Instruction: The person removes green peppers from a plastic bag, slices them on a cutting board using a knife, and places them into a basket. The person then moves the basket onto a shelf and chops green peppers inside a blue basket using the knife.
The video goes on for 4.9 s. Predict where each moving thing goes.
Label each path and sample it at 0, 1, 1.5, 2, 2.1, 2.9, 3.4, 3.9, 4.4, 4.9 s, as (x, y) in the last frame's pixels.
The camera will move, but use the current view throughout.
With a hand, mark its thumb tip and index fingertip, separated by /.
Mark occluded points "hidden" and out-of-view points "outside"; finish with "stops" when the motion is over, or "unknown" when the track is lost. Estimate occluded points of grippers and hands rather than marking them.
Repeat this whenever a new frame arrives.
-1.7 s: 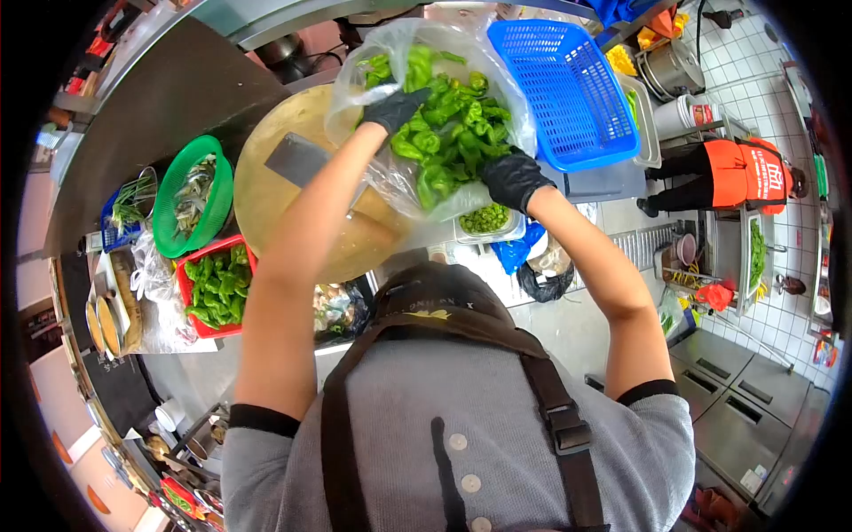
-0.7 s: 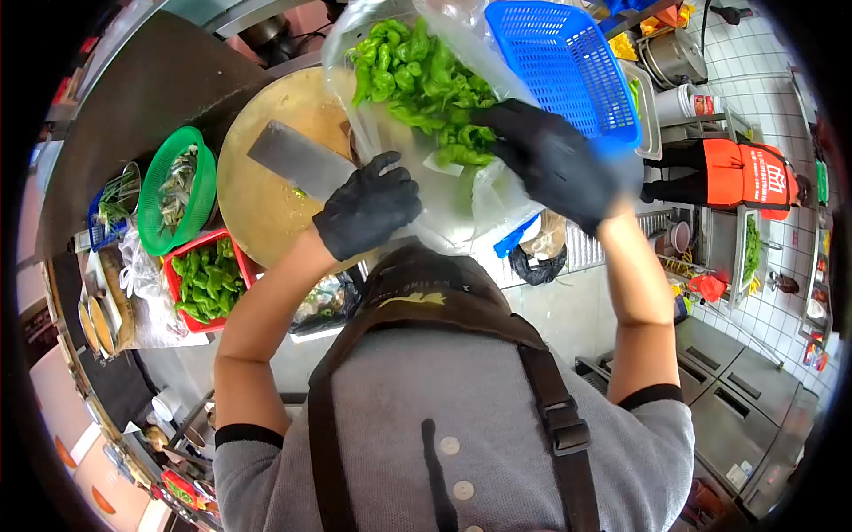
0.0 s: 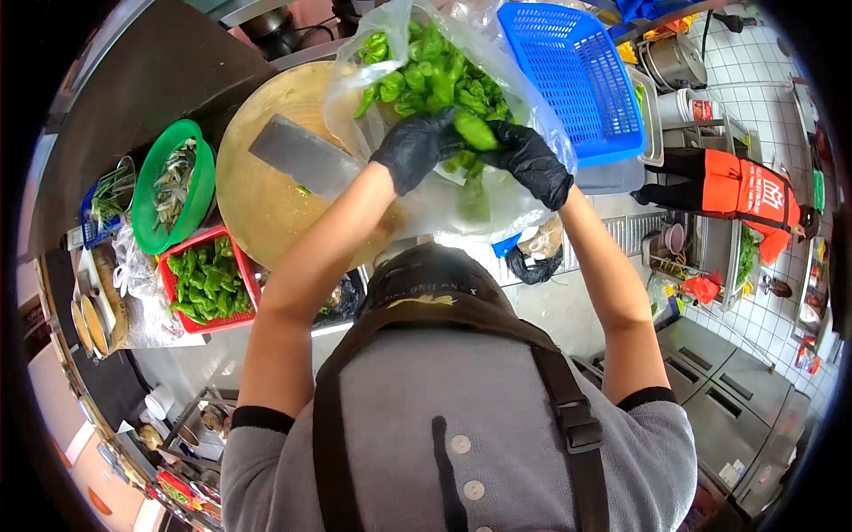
steel cleaver: (306, 157) (306, 157) (306, 157) (297, 163) (296, 163) (279, 226) (251, 195) (275, 239) (266, 235) (301, 249)
long green pepper: hidden hidden (447, 144) (259, 245) (262, 249) (274, 233) (276, 241) (273, 234) (258, 266) (273, 259)
left hand: (443, 111)/(456, 116) (443, 233)/(451, 213) (409, 161)/(413, 115) (260, 260)/(267, 249) (264, 263)/(271, 250) (275, 255)/(277, 243) (285, 267)/(284, 249) (278, 251)/(263, 243) (264, 274)/(256, 270) (270, 275)/(248, 269)
right hand: (479, 158)/(476, 125) (498, 126)/(482, 112) (465, 112)/(435, 131) (342, 207)/(339, 178) (344, 212)/(337, 177) (299, 247)/(302, 237) (298, 240)/(302, 227) (339, 272)/(334, 255) (326, 277)/(324, 253) (374, 319)/(352, 287)

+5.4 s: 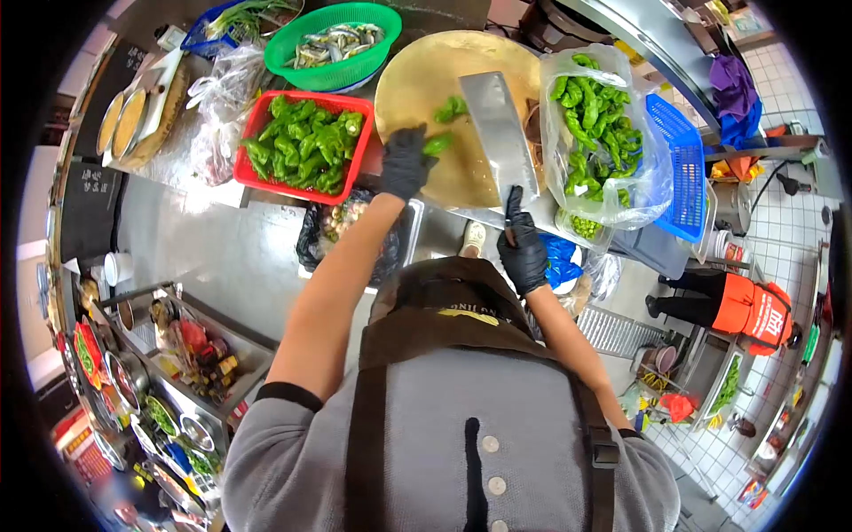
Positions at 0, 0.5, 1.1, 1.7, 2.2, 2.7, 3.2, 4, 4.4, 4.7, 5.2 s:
clear plastic bag of green peppers: (602, 137) (602, 137) (602, 137) (602, 137) (602, 137) (602, 141) (622, 140) (608, 137) stops
steel cleaver: (499, 136) (511, 160) (509, 131) (512, 133) (499, 103) (505, 104) (505, 104) (483, 102) (456, 109) (452, 108) (466, 113)
long green pepper: (437, 144) (450, 121) (441, 136) (282, 114) hidden hidden hidden hidden hidden hidden hidden
curved green pepper: hidden hidden hidden hidden hidden hidden (638, 141) (439, 137) (432, 144) (433, 144) (428, 135)
left hand: (431, 156)/(425, 131) (443, 129)/(438, 114) (445, 149)/(433, 123) (292, 151)/(296, 120) (449, 98)/(452, 75) (624, 167)/(630, 164) (634, 137)/(644, 122) (449, 144)/(441, 127) (438, 141)/(428, 137) (438, 139)/(429, 136) (433, 142)/(421, 131)
right hand: (507, 237)/(518, 191) (520, 250)/(531, 210) (516, 235)/(528, 186) (535, 227)/(534, 184) (502, 168)/(507, 140) (646, 209)/(643, 203) (664, 164)/(667, 149) (487, 168)/(503, 130) (475, 173)/(476, 164) (472, 170)/(473, 166) (481, 166)/(482, 158)

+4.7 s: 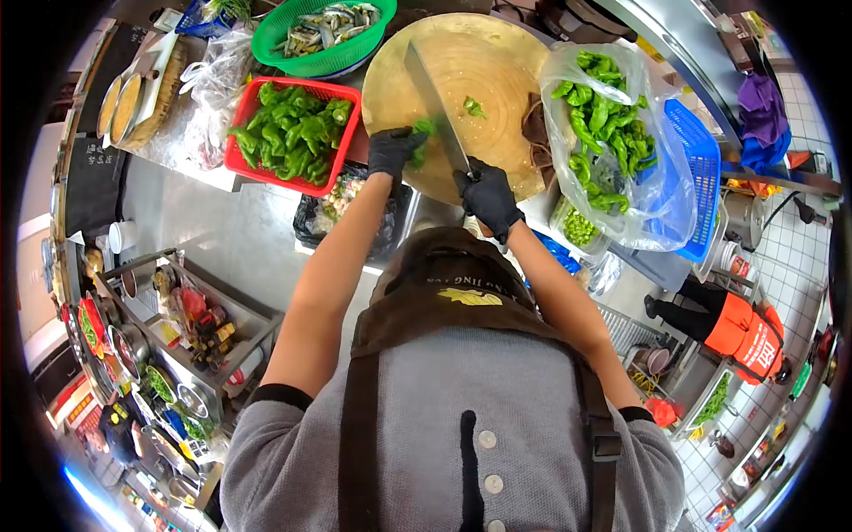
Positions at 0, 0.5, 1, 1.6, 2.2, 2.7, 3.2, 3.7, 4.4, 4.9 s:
steel cleaver: (437, 106) (454, 110) (428, 151) (425, 169) (517, 130) (528, 117) (744, 229) (749, 259) (744, 235) (740, 237)
curved green pepper: (421, 138) (416, 128) (394, 154) (407, 146) (418, 139) (269, 137) hidden hidden hidden hidden
left hand: (424, 136)/(417, 131) (419, 138)/(409, 124) (347, 174)/(331, 160) (321, 171)/(309, 163) (403, 157)/(402, 139) (278, 144)/(269, 128) (622, 171)/(632, 173) (627, 189)/(637, 180) (626, 175)/(644, 174) (624, 136)/(631, 134)
right hand: (455, 174)/(458, 168) (466, 169)/(470, 158) (461, 217)/(453, 180) (471, 244)/(457, 201) (518, 239)/(530, 205) (543, 243)/(550, 214) (686, 291)/(698, 278) (685, 314)/(697, 300) (678, 302)/(704, 282) (675, 302)/(704, 284)

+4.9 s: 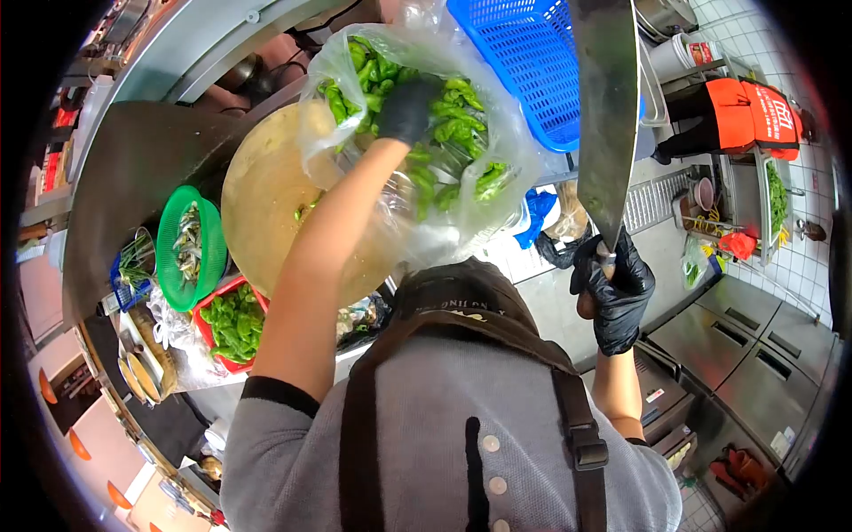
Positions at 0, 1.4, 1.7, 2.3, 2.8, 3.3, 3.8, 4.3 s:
steel cleaver: (606, 113) (322, 284) (342, 261) (497, 154) (515, 138) (352, 222) (335, 265) (308, 265)
green pepper: hidden hidden hidden hidden (380, 108) (296, 245) (306, 259) (308, 263)
left hand: (426, 101)/(431, 90) (322, 316)/(318, 309) (316, 285)/(296, 270) (393, 140)/(381, 115) (402, 111)/(388, 86) (309, 252)/(285, 241) (313, 266)/(295, 250) (305, 260)/(308, 265)
right hand: (584, 267)/(610, 215) (395, 328)/(368, 292) (434, 342)/(413, 303) (522, 296)/(531, 250) (537, 279)/(549, 235) (450, 308)/(429, 275) (416, 313)/(405, 297) (373, 306)/(352, 276)

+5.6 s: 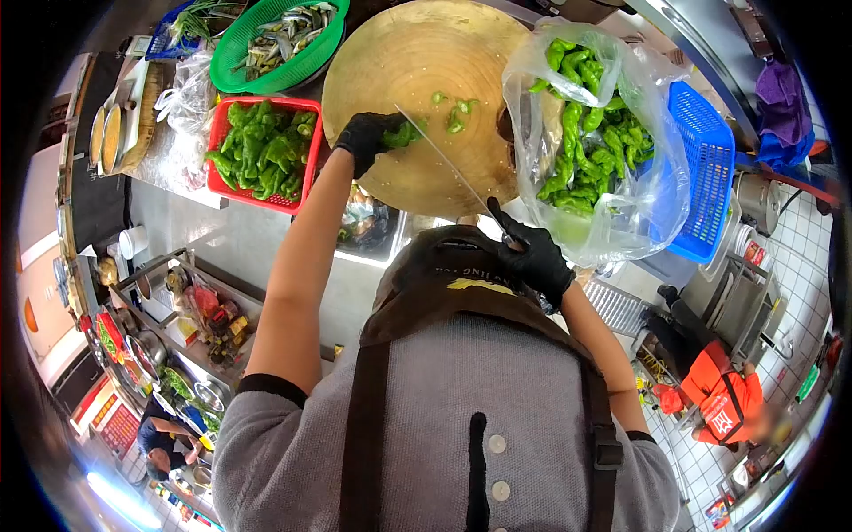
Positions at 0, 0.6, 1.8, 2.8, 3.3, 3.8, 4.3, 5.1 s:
steel cleaver: (442, 157) (449, 149) (408, 179) (422, 120) (426, 119) (428, 105) stops
green pepper: (398, 136) (411, 134) hidden (254, 130) hidden hidden hidden hidden
left hand: (393, 121)/(407, 120) (411, 124)/(408, 127) (312, 194)/(293, 180) (273, 138)/(245, 121) (223, 147)/(214, 138) (570, 152)/(599, 147) (621, 124)/(632, 110) (591, 86)/(604, 72)
right hand: (497, 250)/(494, 202) (490, 224)/(489, 199) (453, 253)/(439, 214) (450, 219)/(454, 189) (466, 222)/(466, 185) (592, 188)/(591, 168) (641, 118)/(636, 101) (645, 121)/(643, 116)

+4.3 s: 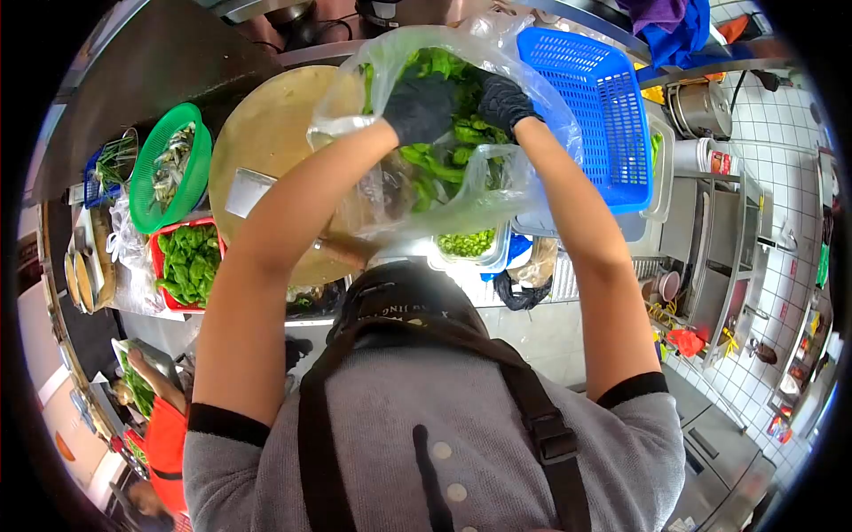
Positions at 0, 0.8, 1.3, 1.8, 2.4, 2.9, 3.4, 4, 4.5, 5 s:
steel cleaver: (253, 196) (253, 196) (253, 196) (253, 196) (253, 196) (253, 196) (263, 217) (236, 240) (238, 239) (264, 234)
green pepper: hidden hidden hidden hidden hidden (419, 106) (235, 265) (265, 249) (266, 249) (254, 253)
left hand: (448, 120)/(459, 96) (416, 94)/(424, 72) (426, 108)/(438, 77) (415, 137)/(424, 116) (442, 157)/(435, 142) (414, 117)/(429, 86) (232, 271)/(229, 255) (253, 254)/(259, 247) (260, 253)/(260, 245) (254, 267)/(235, 255)
right hand: (481, 97)/(472, 81) (492, 96)/(492, 91) (499, 106)/(488, 89) (451, 162)/(446, 118) (486, 116)/(494, 112) (500, 123)/(492, 110) (312, 269)/(305, 236) (289, 272)/(286, 259) (294, 265)/(294, 256) (333, 305)/(300, 271)

